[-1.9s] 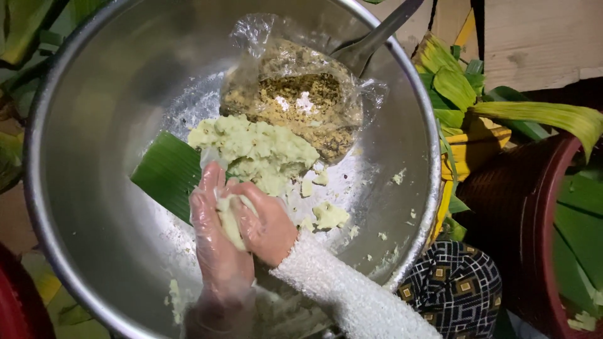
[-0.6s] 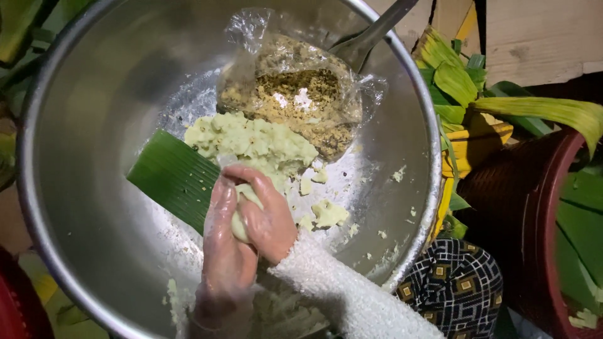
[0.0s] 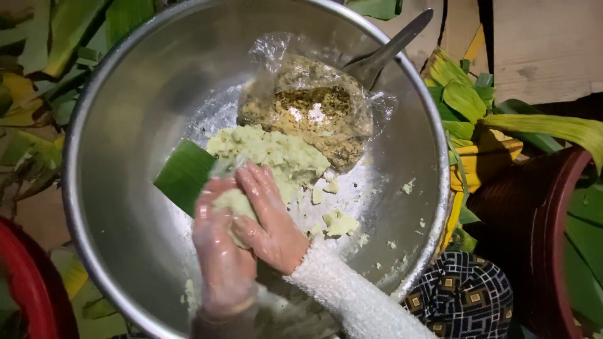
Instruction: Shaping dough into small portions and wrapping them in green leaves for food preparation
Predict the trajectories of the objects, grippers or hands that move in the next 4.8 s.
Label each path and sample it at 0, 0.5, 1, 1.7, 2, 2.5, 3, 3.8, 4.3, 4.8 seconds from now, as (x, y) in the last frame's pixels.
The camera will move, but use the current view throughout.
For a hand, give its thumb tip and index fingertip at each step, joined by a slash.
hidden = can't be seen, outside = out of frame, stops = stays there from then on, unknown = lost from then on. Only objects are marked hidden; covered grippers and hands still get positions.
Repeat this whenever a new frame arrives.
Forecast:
pale green dough portion: (235, 213) (231, 221) (251, 217) (217, 209) (237, 213) (170, 223) (238, 206) (246, 214) (250, 212) (239, 204)
left hand: (240, 213)/(229, 176) (200, 193)/(208, 163) (251, 191)/(253, 175) (197, 194)/(201, 177) (239, 197)/(236, 188) (158, 203)/(148, 175) (210, 194)/(239, 163) (224, 192)/(235, 178) stops
right hand: (238, 220)/(236, 168) (249, 222)/(234, 212) (255, 211)/(245, 211) (240, 217)/(240, 201) (239, 219)/(238, 215) (261, 211)/(253, 208) (238, 219)/(232, 195) (294, 133)/(288, 132) (309, 122)/(301, 121) (247, 217)/(249, 220)

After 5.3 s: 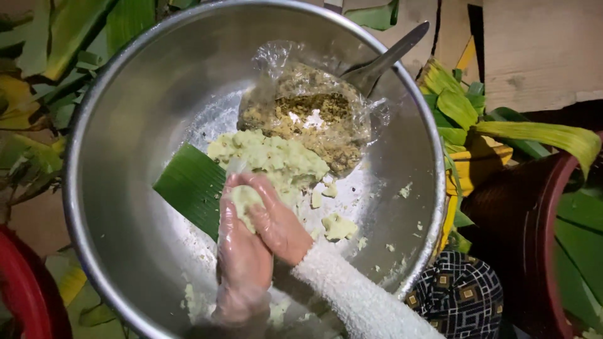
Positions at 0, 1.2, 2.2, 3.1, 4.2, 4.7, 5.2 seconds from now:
pale green dough portion: (245, 204) (250, 216) (279, 214) (261, 205) (256, 212) (253, 213) (252, 226)
rectangular green banana leaf: (193, 188) (213, 195) (216, 221) (229, 192) (254, 201) (245, 205) (240, 212)
left hand: (225, 197)/(239, 170) (208, 181)/(206, 153) (198, 196)/(200, 169) (238, 219)/(241, 205) (232, 219)/(249, 191) (218, 200)/(236, 182) (216, 199)/(244, 180)
right hand: (251, 210)/(231, 195) (237, 222)/(234, 198) (271, 198)/(269, 185) (253, 217)/(243, 201) (249, 219)/(245, 178) (251, 226)/(239, 181) (255, 254)/(231, 194)

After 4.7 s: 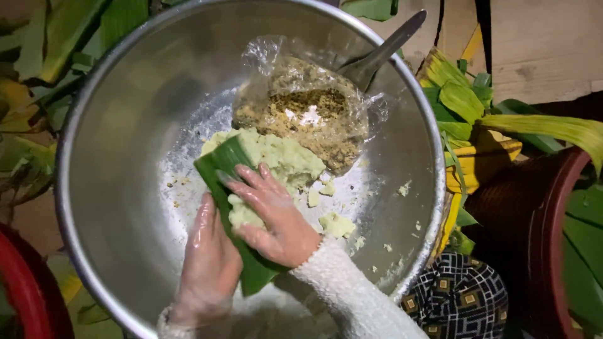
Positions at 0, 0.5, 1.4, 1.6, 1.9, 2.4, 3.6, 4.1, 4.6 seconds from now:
pale green dough portion: (244, 215) (243, 228) (216, 223) (207, 215) (225, 227) (231, 219) hidden hidden hidden
rectangular green banana leaf: (236, 207) (231, 214) (221, 204) (218, 203) (221, 204) (228, 212) (212, 214) (54, 270) hidden
pale green dough portion: hidden hidden hidden hidden hidden hidden hidden (277, 203) (262, 269)
left hand: (208, 203)/(228, 184) (207, 201)/(236, 181) (209, 229)/(191, 199) (223, 235)/(185, 199) (185, 198)/(205, 201) (205, 194)/(221, 185) (207, 200)/(232, 198) (73, 243)/(124, 242) (11, 256)/(12, 223)
right hand: (239, 229)/(229, 183) (243, 257)/(221, 196) (233, 240)/(207, 209) (233, 247)/(199, 224) (250, 239)/(214, 203) (226, 243)/(240, 211) (227, 223)/(222, 216) (264, 202)/(268, 187) (265, 270)/(243, 258)

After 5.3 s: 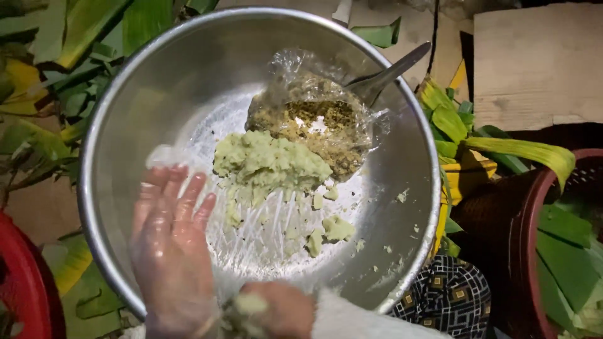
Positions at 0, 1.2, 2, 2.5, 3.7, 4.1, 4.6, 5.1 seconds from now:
pale green dough portion: (247, 309) (256, 230) (250, 205) (248, 211) (259, 217) (252, 228) (193, 217) (282, 214)
left hand: (166, 192)/(164, 166) (262, 215)/(261, 195) (256, 204)/(255, 186) (217, 196)/(252, 180) (236, 200)/(246, 174) (241, 211)/(247, 197) (192, 205)/(170, 183) (220, 181)/(224, 172)
right hand: (247, 306)/(242, 306) (300, 192)/(292, 178) (304, 143)/(301, 135) (258, 222)/(247, 205) (279, 226)/(265, 187) (254, 251)/(248, 223) (249, 247)/(250, 248) (284, 188)/(268, 196)

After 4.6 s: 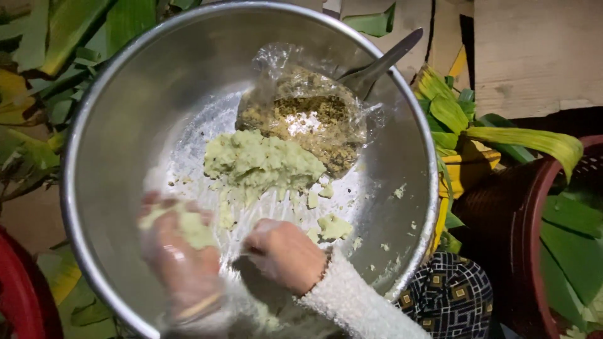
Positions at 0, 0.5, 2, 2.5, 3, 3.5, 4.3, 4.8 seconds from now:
pale green dough portion: (183, 224) (276, 217) hidden hidden (317, 232) (336, 229) (302, 232) (290, 235)
curled green banana leaf: (572, 216) (572, 216) (572, 216) (572, 216) (450, 217) (309, 220) (317, 217) (297, 216)
long yellow-green leaf strip: (529, 139) (529, 139) (529, 139) (529, 139) (465, 126) (391, 110) (379, 110) (379, 110)
left hand: (181, 212)/(158, 190) (209, 187)/(217, 175) (376, 201)/(400, 182) (455, 139)/(456, 131) unknown
right hand: (243, 252)/(245, 252) (277, 191)/(261, 200) unknown

